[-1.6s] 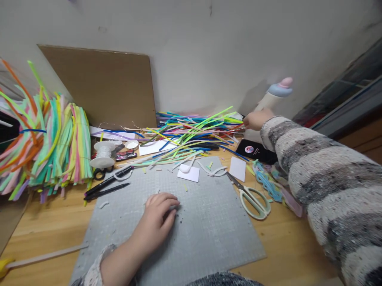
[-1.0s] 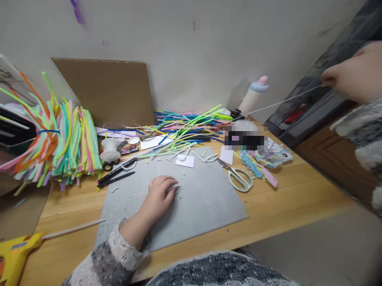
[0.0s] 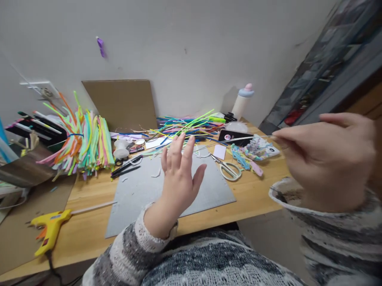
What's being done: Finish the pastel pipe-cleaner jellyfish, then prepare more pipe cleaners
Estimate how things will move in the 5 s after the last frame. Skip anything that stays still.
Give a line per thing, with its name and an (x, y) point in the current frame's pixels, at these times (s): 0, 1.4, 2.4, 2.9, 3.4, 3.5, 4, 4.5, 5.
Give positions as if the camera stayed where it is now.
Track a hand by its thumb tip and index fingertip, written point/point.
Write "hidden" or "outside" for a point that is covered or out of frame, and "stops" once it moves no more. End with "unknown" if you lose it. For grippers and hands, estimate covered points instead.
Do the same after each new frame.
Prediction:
bunch of thin white wires: (236, 139) (204, 183) (213, 179) (207, 182) (211, 184) (211, 184) (212, 184) (212, 184) (217, 186)
left hand: (201, 164)/(194, 140) (160, 199)/(162, 200) (164, 195)/(168, 197) (161, 186)/(164, 188) (165, 191)/(167, 192) (164, 190)/(167, 192) (163, 192)/(168, 191) (165, 194)/(169, 194) (174, 198)/(176, 196)
right hand: (277, 139)/(273, 141) (185, 187)/(185, 188) (182, 189)/(178, 189) (183, 186)/(178, 187) (182, 189)/(177, 190) (182, 189)/(177, 191) (181, 189)/(177, 191) (180, 192)/(177, 194) (182, 192)/(180, 195)

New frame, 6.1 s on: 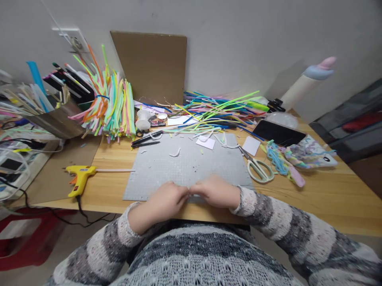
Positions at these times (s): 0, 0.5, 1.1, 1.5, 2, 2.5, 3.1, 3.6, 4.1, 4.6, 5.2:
bunch of thin white wires: (239, 186) (234, 179) (233, 179) (232, 180) (227, 171) (219, 176) (203, 170) (196, 166) (196, 172) stops
left hand: (187, 197)/(189, 202) (187, 198)/(182, 208) (181, 194)/(176, 204) (188, 180)/(190, 180) (189, 179)/(193, 180) (186, 183)/(191, 186) (199, 172)/(197, 175) (189, 165)/(188, 170) (196, 175)/(193, 179) (189, 171)/(190, 176) (190, 173)/(192, 175)
right hand: (197, 193)/(192, 198) (196, 196)/(189, 200) (197, 189)/(190, 193) (195, 179)/(194, 183) (198, 178)/(195, 181) (197, 181)/(193, 185) (201, 172)/(199, 178) (204, 168)/(199, 171) (197, 174)/(196, 179) (200, 171)/(195, 174) (200, 171)/(199, 174)

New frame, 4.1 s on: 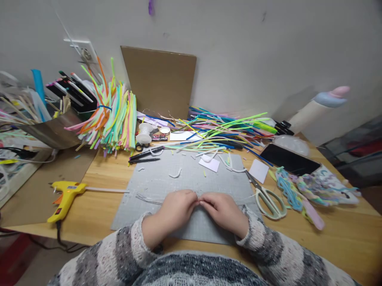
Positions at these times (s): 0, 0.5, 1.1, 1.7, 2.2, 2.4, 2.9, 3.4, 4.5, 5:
bunch of thin white wires: (199, 199) (197, 198) (197, 198) (197, 192) (198, 188) (198, 187) (204, 173) (227, 121) (211, 97) (207, 123)
left hand: (198, 203)/(194, 207) (190, 199)/(191, 204) (192, 200)/(193, 202) (188, 195)/(194, 194) (185, 190)/(192, 190) (185, 190)/(192, 190) (174, 178)/(178, 179) (196, 178)/(198, 181) (205, 187)/(206, 180) (239, 63)/(249, 91)
right hand: (200, 203)/(198, 207) (203, 200)/(197, 202) (203, 199)/(201, 202) (211, 193)/(205, 194) (213, 188)/(209, 191) (214, 188)/(209, 191) (239, 172)/(233, 173) (260, 171)/(255, 154) (205, 175)/(202, 177) (201, 176)/(199, 180)

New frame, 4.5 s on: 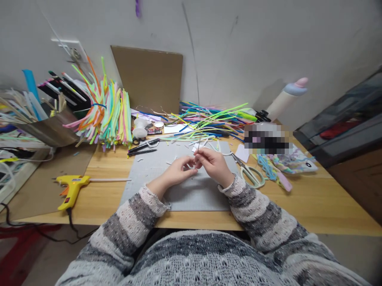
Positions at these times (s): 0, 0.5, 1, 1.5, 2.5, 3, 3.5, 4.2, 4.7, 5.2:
bunch of thin white wires: (198, 91) (197, 112) (194, 120) (196, 114) (174, 162) (183, 173) (180, 173) stops
pair of thin white wires: hidden hidden hidden hidden hidden hidden hidden hidden (273, 110) (339, 33)
left hand: (198, 168)/(199, 163) (211, 63)/(220, 82) (195, 16)/(211, 27) (236, 3)/(233, 17) (141, 141)/(142, 140) (141, 172)/(138, 171) (141, 173)/(138, 173) (140, 177)/(135, 174) (139, 172)/(135, 173) (126, 169)/(119, 161)
right hand: (197, 156)/(195, 158) (194, 157)/(192, 161) (191, 161)/(189, 165) (192, 159)/(189, 164) (208, 180)/(212, 183) (227, 136)/(223, 138) (236, 125)/(238, 124) (249, 116)/(248, 117) (316, 85)/(313, 95) (345, 107)/(330, 113)

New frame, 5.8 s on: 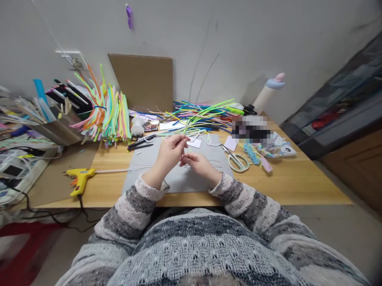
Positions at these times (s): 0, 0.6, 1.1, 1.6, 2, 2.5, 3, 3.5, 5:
pair of thin white wires: (195, 95) (235, 108) (216, 105) (216, 106) (204, 135) (181, 161) (178, 164) stops
loose pile of colorful pipe cleaners: (203, 117) (203, 117) (203, 117) (203, 117) (203, 117) (203, 117) (199, 116) (198, 121) (190, 121)
left hand: (187, 140)/(190, 142) (198, 150)/(202, 151) (195, 149)/(199, 150) (193, 147)/(198, 147) (168, 149)/(171, 150) (162, 161)/(164, 164) stops
right hand: (181, 159)/(180, 163) (187, 165)/(186, 169) (193, 151)/(189, 151) (219, 103)/(210, 102) (216, 133)/(216, 133) (224, 131)/(224, 133) (206, 105)/(204, 99) (201, 125)/(194, 124) (187, 114)/(191, 119)

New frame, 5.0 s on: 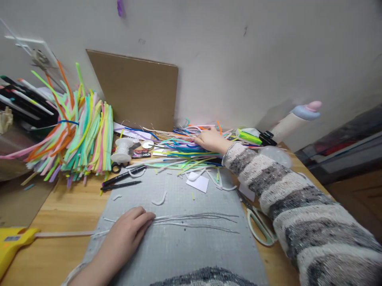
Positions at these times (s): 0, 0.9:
right hand: (192, 140)/(195, 144) (188, 134)/(190, 135)

